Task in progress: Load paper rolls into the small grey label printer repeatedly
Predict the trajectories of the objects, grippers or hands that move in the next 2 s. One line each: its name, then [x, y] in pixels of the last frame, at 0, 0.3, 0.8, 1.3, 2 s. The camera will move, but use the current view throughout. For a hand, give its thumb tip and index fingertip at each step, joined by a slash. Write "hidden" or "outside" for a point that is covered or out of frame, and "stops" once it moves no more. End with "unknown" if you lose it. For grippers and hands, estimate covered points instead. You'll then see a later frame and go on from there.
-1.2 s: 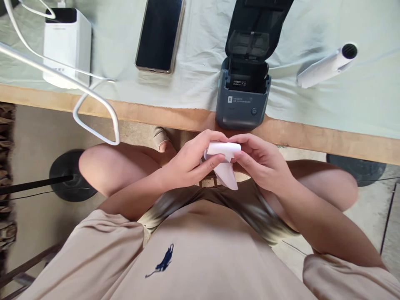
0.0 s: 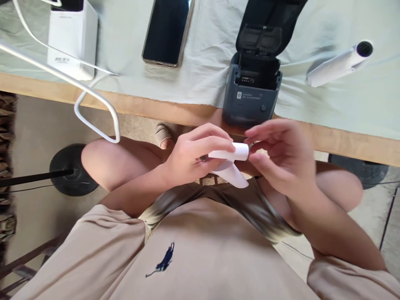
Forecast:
small white paper roll: [229, 152] [233, 147] [229, 146] [231, 151] [225, 143]
left hand: [228, 157]/[233, 154] [237, 160]/[230, 138] [235, 157]/[229, 143] [235, 162]/[231, 150] [227, 151]/[228, 143]
right hand: [244, 156]/[252, 144] [230, 155]/[238, 145] [231, 157]/[224, 135] [230, 158]/[231, 145] [227, 160]/[223, 133]

